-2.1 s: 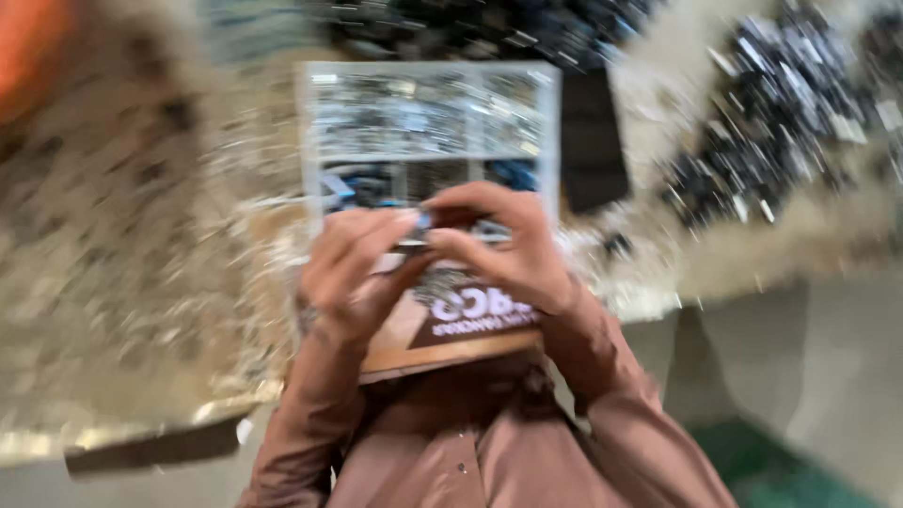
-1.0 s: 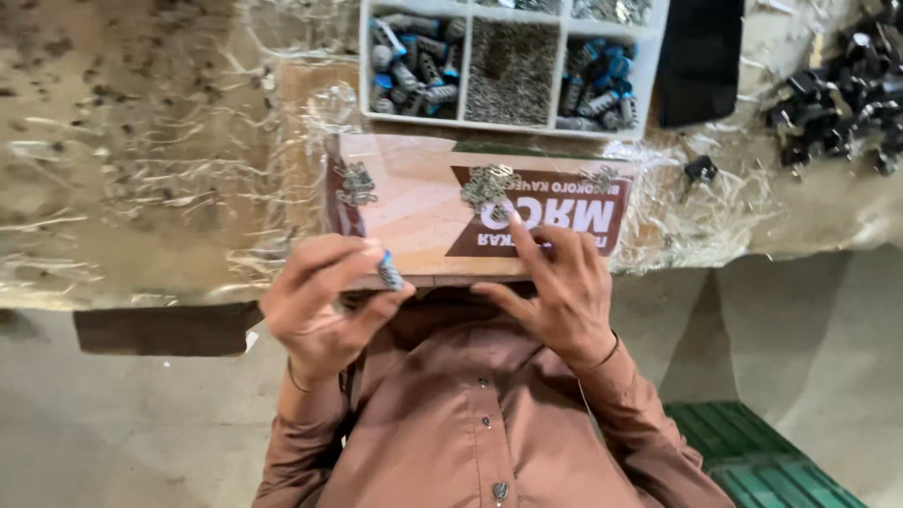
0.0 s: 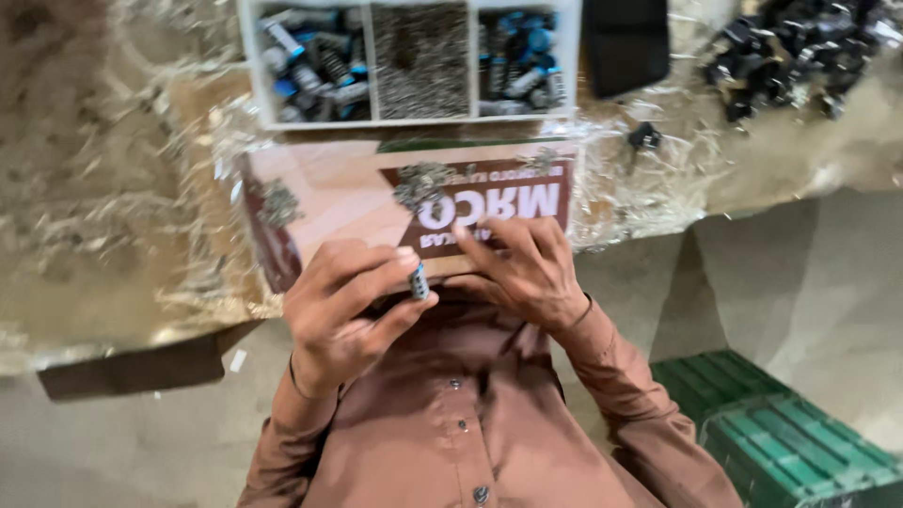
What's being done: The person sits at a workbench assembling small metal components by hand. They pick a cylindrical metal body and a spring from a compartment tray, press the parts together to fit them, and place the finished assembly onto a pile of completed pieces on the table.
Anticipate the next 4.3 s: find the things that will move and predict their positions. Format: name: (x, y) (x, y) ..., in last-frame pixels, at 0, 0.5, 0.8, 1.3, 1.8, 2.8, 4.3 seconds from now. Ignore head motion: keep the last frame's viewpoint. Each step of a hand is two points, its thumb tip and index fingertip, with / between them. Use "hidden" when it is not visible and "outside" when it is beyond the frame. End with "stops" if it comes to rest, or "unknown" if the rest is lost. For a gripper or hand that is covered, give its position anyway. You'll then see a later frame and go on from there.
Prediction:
slotted metal lock cylinder with blue cap: (419, 279) (471, 289) (459, 296) (438, 294) (366, 307) (431, 296) (471, 291)
left hand: (427, 296)/(402, 261) (466, 307)/(465, 270) (460, 313)/(449, 274) (443, 313)/(432, 273) (374, 327)/(342, 294) (429, 313)/(420, 275) (471, 307)/(466, 275)
right hand: (462, 277)/(466, 240) (502, 272)/(509, 266) (472, 292)/(479, 287) (463, 290)/(460, 280) (397, 271)/(400, 238) (455, 289)/(453, 280) (495, 296)/(515, 292)

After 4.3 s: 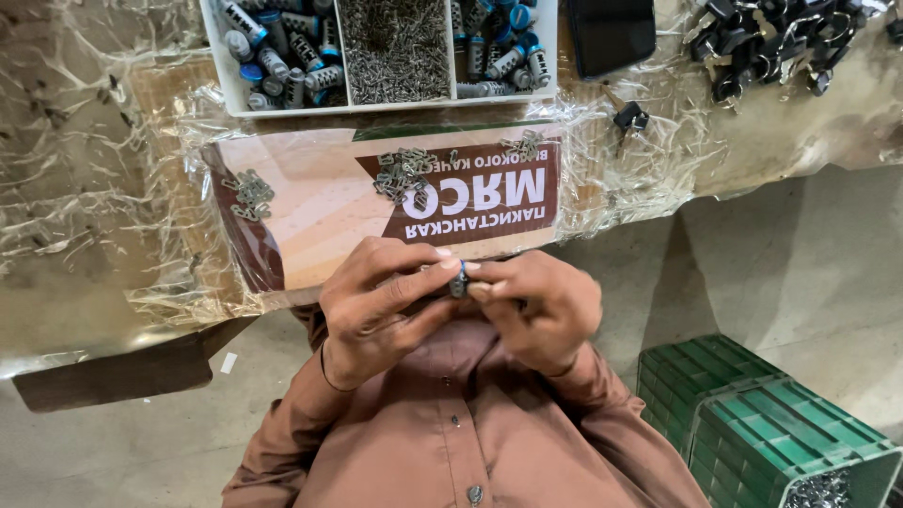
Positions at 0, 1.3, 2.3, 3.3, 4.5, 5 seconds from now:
slotted metal lock cylinder with blue cap: (459, 281) (485, 269) (491, 278) (487, 273) (479, 273) (460, 272)
left hand: (459, 297)/(453, 264) (483, 291)/(479, 251) (485, 296)/(487, 259) (488, 295)/(483, 254) (480, 295)/(472, 251) (457, 284)/(454, 248)
right hand: (483, 286)/(504, 281) (505, 271)/(512, 261) (511, 275)/(529, 284) (493, 231)/(541, 166) (497, 277)/(504, 267) (490, 270)/(492, 257)

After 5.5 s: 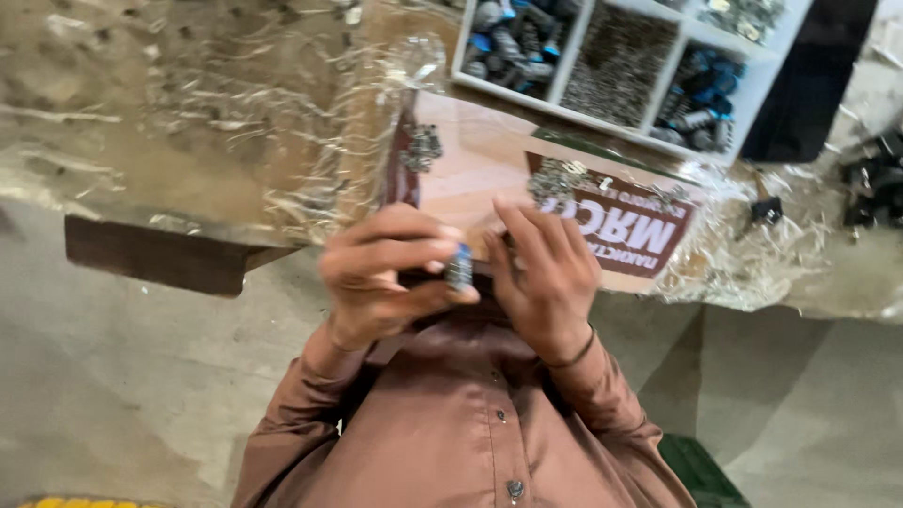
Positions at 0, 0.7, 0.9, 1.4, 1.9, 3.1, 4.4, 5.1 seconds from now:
slotted metal lock cylinder with blue cap: (460, 267) (432, 246) (444, 263) (489, 278) (484, 283) (511, 305) (403, 269) (535, 304)
tiny flat metal wafer: hidden (440, 171) (440, 171) (440, 171) (440, 171) (440, 171) hidden (549, 314)
left hand: (467, 295)/(449, 248) (439, 269)/(419, 224) (453, 288)/(435, 242) (493, 295)/(481, 255) (490, 301)/(478, 262) (509, 325)/(512, 287) (418, 295)/(390, 250) (530, 328)/(534, 280)
right hand: (487, 240)/(502, 204) (478, 266)/(505, 218) (479, 275)/(496, 227) (547, 285)/(562, 283) (503, 296)/(500, 278) (530, 315)/(544, 316) (481, 267)/(491, 234) (548, 313)/(563, 310)

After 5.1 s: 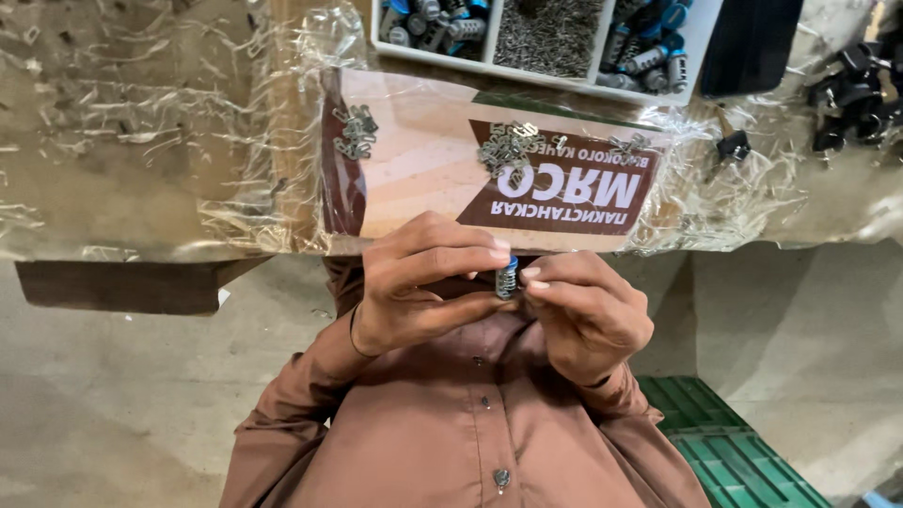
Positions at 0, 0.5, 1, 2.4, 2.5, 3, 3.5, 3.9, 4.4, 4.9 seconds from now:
slotted metal lock cylinder with blue cap: (505, 277) (513, 274) (527, 276) (538, 241) (543, 241) (539, 265) (512, 253) hidden hidden hidden
black-headed keys on a ring: (732, 145) (732, 145) (732, 145) (733, 175) (691, 209) (566, 259) (540, 251) hidden hidden hidden
left hand: (504, 302)/(499, 252) (507, 289)/(510, 251) (521, 297)/(525, 255) (527, 248)/(540, 229) (532, 248)/(544, 228) (507, 267)/(536, 246) (489, 263)/(499, 237) (450, 227)/(431, 202) (448, 190)/(432, 164) (550, 234)/(558, 212)
right hand: (523, 283)/(536, 278) (533, 273)/(553, 263) (542, 281)/(570, 281) (721, 173)/(738, 163) (694, 209)/(698, 196) (563, 259)/(564, 229) (529, 258)/(536, 236) (728, 101)/(788, 6) outside (697, 219)/(700, 210)

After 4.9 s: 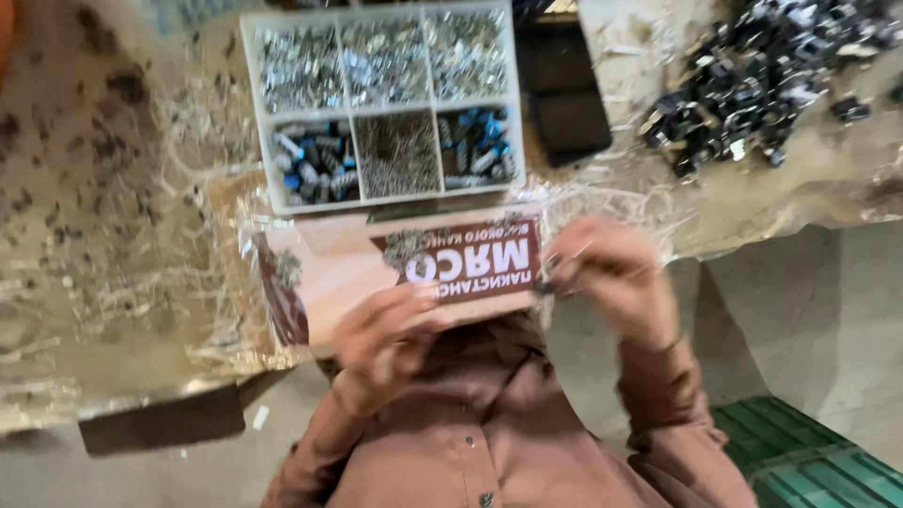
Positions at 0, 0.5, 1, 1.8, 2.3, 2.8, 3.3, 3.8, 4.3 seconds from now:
black-headed keys on a ring: (547, 285) (481, 316) (535, 278) (475, 256) (466, 253) (473, 247) stops
slotted metal lock cylinder with blue cap: hidden hidden hidden (442, 277) (413, 226) (359, 142) (367, 135) (362, 142) (365, 143)
left hand: (436, 314)/(429, 297) (463, 334)/(462, 308) (334, 261)/(338, 240) (428, 309)/(423, 289) (418, 249)/(406, 206) (374, 165)/(346, 106) (378, 160)/(349, 108) (376, 163)/(338, 114) (374, 170)/(338, 121)
right hand: (562, 269)/(557, 263) (487, 336)/(492, 308) (488, 273)/(495, 267) (489, 306)/(493, 263) (441, 231)/(439, 190) (400, 139)/(396, 105) (393, 139)/(393, 125) (405, 143)/(413, 129) (402, 139)/(411, 127)

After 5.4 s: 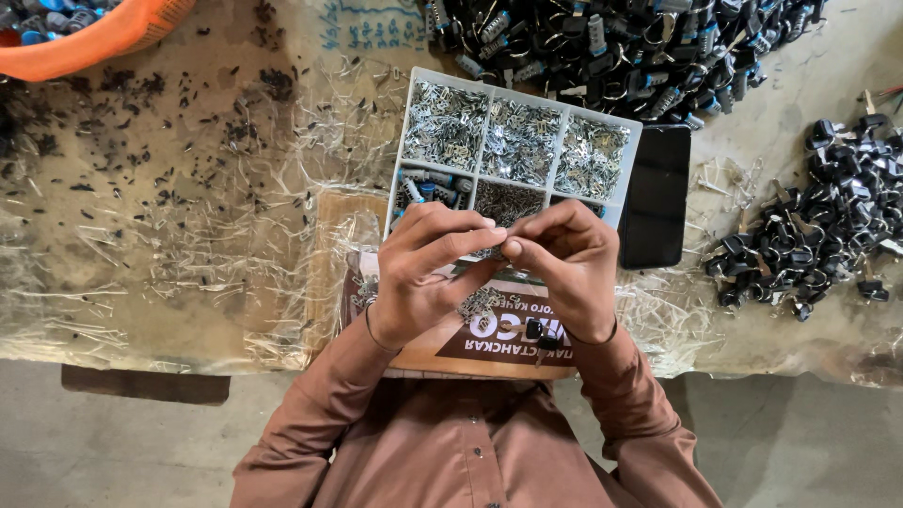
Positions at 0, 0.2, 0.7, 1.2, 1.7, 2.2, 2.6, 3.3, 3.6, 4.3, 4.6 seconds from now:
slotted metal lock cylinder with blue cap: (499, 247) (503, 245) (493, 231) stops
left hand: (498, 262)/(498, 232) (495, 264)/(495, 230) (495, 249)/(488, 210) (492, 252)/(488, 211) (493, 250)/(490, 212) (490, 250)/(492, 213) (488, 252)/(496, 217) (492, 257)/(489, 215) stops
right hand: (517, 242)/(533, 232) (519, 237)/(540, 233) (501, 222)/(508, 204) (514, 203)/(524, 196) (516, 224)/(516, 222) (508, 235)/(511, 223) (511, 238)/(512, 229) (516, 233)/(514, 234) (493, 212)/(502, 197) (513, 223)/(522, 223) (508, 226)/(506, 225)

